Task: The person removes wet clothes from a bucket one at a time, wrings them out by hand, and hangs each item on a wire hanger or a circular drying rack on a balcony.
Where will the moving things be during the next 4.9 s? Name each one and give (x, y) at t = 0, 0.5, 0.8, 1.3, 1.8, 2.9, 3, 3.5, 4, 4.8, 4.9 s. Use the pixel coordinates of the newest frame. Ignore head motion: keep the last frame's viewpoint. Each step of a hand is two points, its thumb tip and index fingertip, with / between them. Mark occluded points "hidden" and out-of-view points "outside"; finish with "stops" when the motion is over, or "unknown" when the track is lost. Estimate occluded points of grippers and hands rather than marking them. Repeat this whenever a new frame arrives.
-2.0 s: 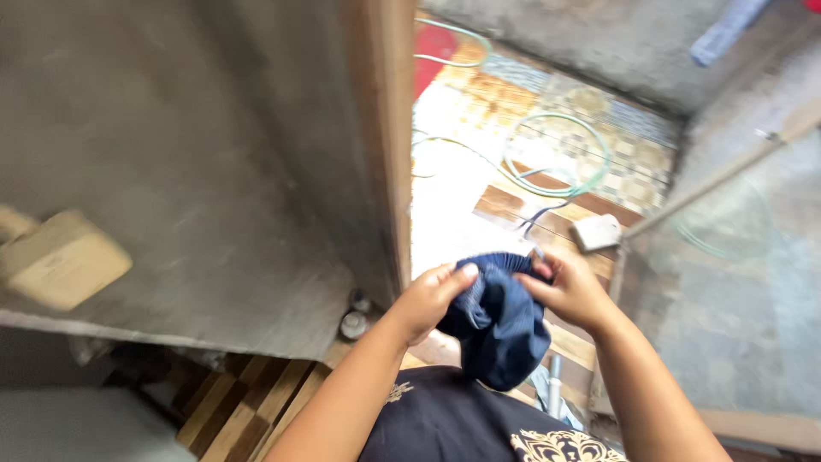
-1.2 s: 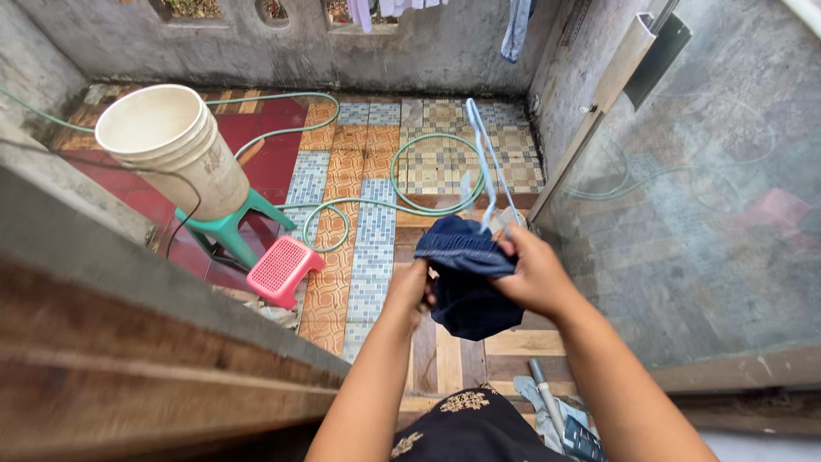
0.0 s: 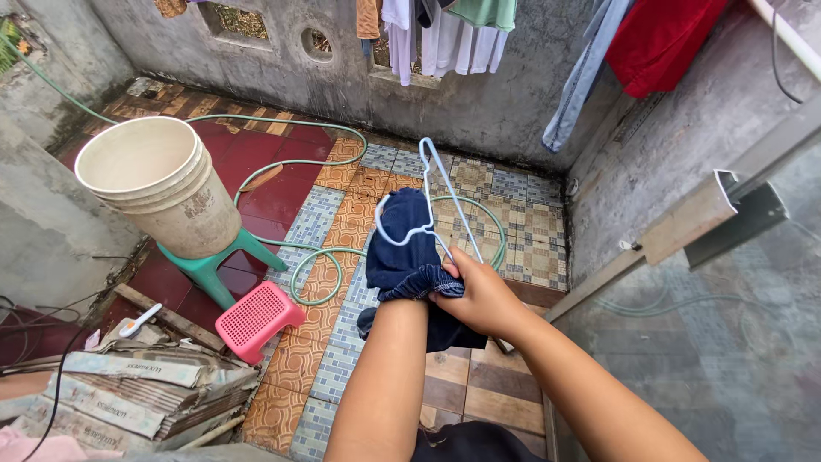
small blue denim pants: (410, 263) (368, 155) (389, 121) (421, 94) (413, 91) (430, 93) (440, 92) (465, 81) (408, 121) (337, 79) (331, 70)
light blue plastic hanger: (436, 205) (371, 111) (437, 51) (424, 24) (423, 10) (486, 45) (486, 16) (407, 13) (432, 32) (361, 23) (353, 15)
left hand: (409, 196)/(428, 203) (375, 115)/(391, 125) (393, 66)/(407, 80) (425, 51)/(434, 69) (422, 48)/(421, 67) (338, 116)/(308, 89) (327, 133)/(306, 101) (434, 127)/(441, 141) (377, 83)/(380, 80) (303, 27)/(294, 23) (297, 20)/(289, 14)
right hand: (434, 298)/(439, 271) (377, 194)/(392, 177) (408, 120)/(423, 113) (431, 84)/(435, 72) (427, 72)/(429, 57) (477, 59)/(483, 61) (478, 37)/(485, 43) (433, 57)/(450, 50) (447, 69)/(468, 64) (373, 14)/(382, 27) (366, 7)/(376, 21)

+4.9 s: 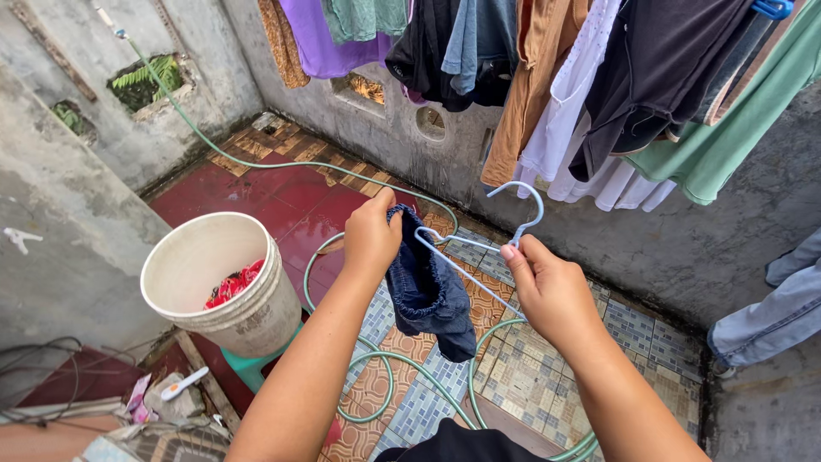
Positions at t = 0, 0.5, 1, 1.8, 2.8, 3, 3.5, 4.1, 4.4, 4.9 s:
small blue denim pants: (427, 289) (392, 245) (384, 230) (475, 223) outside outside outside outside outside outside
light blue plastic hanger: (481, 250) (465, 246) (380, 155) (489, 127) hidden hidden outside outside hidden hidden
left hand: (399, 212)/(389, 204) (453, 207)/(443, 188) (361, 147)/(345, 141) (423, 173)/(425, 160) outside outside outside outside outside (807, 209)/(804, 224)
right hand: (505, 250)/(516, 264) (492, 232)/(452, 236) (465, 227)/(472, 218) (555, 169)/(551, 135) unknown

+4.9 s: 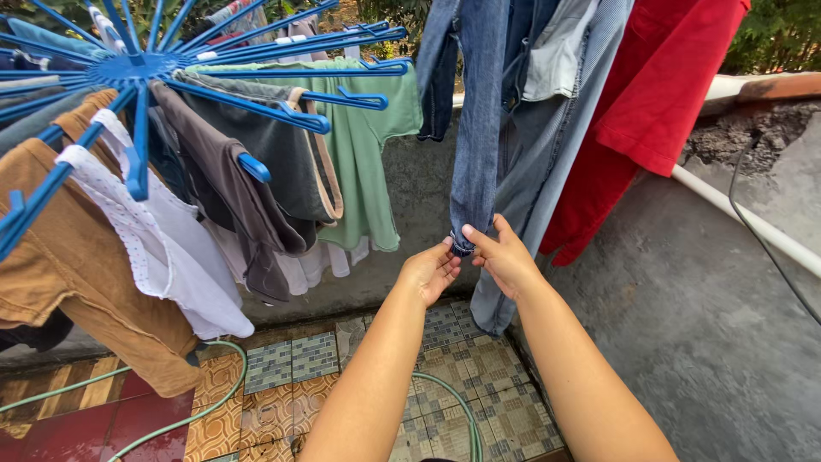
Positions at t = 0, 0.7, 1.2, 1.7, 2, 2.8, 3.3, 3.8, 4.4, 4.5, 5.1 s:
left hand: (446, 236)/(453, 245) (416, 264)/(419, 264) outside unknown
right hand: (465, 226)/(470, 218) (490, 241)/(502, 253) (199, 434)/(211, 432) outside outside outside outside outside outside outside outside

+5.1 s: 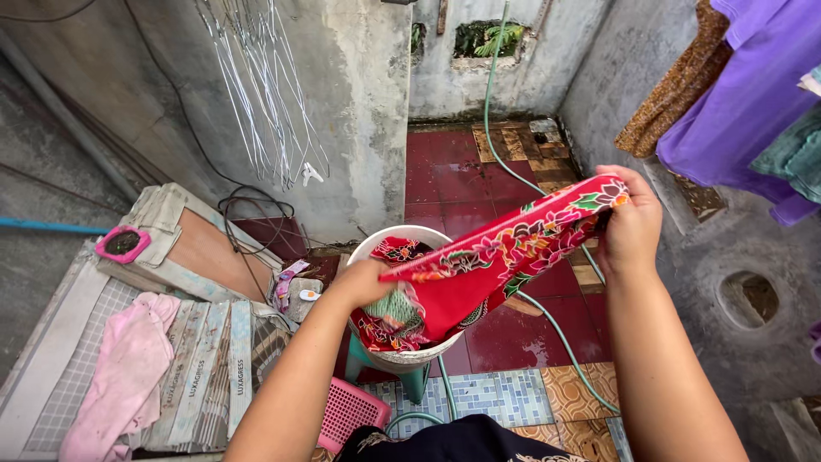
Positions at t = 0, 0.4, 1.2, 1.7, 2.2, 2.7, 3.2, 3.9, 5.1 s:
red floral batik cloth: (475, 269) (463, 286) (468, 299) (479, 301) (435, 305) (425, 309) (421, 291) (386, 281) (369, 264)
left hand: (401, 285)/(395, 276) (471, 238)/(467, 221) (463, 239)/(445, 226) (410, 319)/(390, 315) (413, 277)/(409, 264) (373, 255)/(403, 267) (341, 249)/(377, 245) (293, 237)/(295, 218) (371, 205)/(364, 195)
right hand: (601, 190)/(596, 175) (475, 259)/(465, 231) (472, 243)/(457, 225) (543, 192)/(523, 203) (439, 270)/(434, 272) (411, 272)/(392, 254) (454, 256)/(446, 251) (335, 167)/(332, 129) (417, 166)/(420, 148)

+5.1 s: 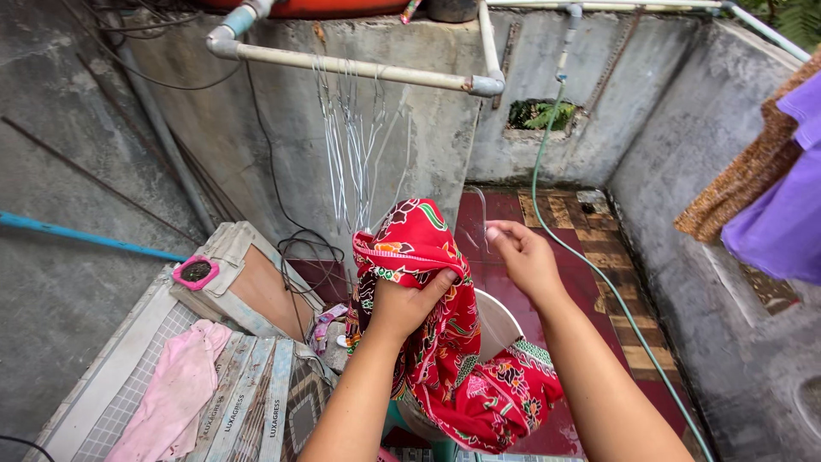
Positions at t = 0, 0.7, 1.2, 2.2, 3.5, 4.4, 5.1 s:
red floral batik cloth: (443, 327) (416, 345) (397, 333) (335, 306) (366, 276) (377, 263) (373, 258)
wire hanger: (475, 231) (466, 346) (434, 181) (341, 110) stops
wire hanger: hidden hidden hidden (303, 150) (288, 128) stops
bunch of wire hangers: (357, 154) (357, 154) (357, 154) (354, 137) (367, 126) (359, 119) (353, 142)
left hand: (452, 273)/(445, 262) (425, 314)/(417, 301) (375, 266)/(371, 258) (309, 249)/(309, 243) (312, 144)/(321, 170) (336, 137)/(333, 137) (332, 140)/(329, 134)
right hand: (490, 238)/(492, 221) (476, 342)/(473, 343) (463, 133)/(460, 131) (341, 147)/(346, 147) (346, 136)/(342, 118) (348, 127)/(338, 113) (317, 86)/(328, 64)

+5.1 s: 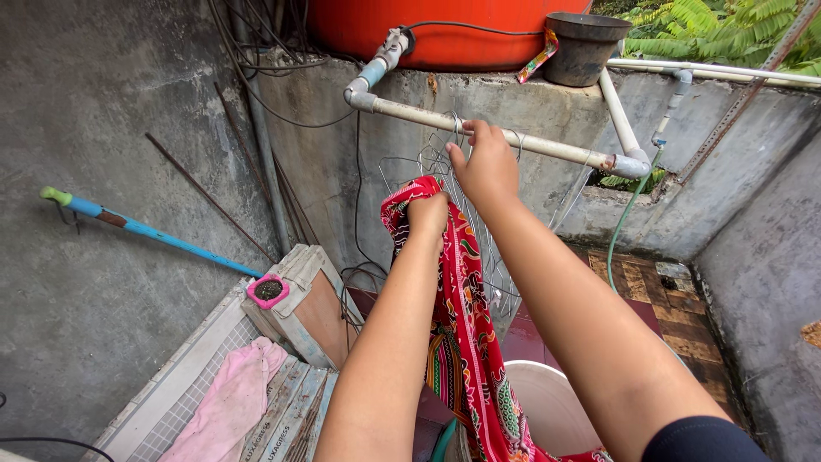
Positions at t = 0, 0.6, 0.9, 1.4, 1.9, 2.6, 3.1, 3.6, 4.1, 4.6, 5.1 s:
red floral batik cloth: (468, 327) (465, 313) (449, 311) (435, 348) (453, 429) outside outside outside outside outside outside
wire hanger: (404, 173) (398, 153) (404, 154) (358, 189) (385, 214) (414, 323) (549, 393) (654, 448) (690, 412) (744, 434) (729, 460)
bunch of wire hangers: (472, 205) (482, 211) (486, 216) (481, 228) stops
left hand: (446, 197)/(443, 191) (440, 190)/(441, 184) (424, 191)/(422, 191) (388, 231)/(384, 227) (405, 315)/(399, 295) (411, 446)/(414, 412) outside outside/(597, 450) (558, 421)/(552, 394) (539, 394)/(532, 380) (697, 425)/(707, 414)
right hand: (452, 148)/(467, 128) (462, 108)/(471, 113) (470, 103)/(472, 110) (415, 163)/(429, 138) (388, 246)/(385, 239) (496, 356)/(478, 339) (621, 414)/(601, 414) (729, 430)/(699, 432) (786, 409)/(749, 404) outside outside

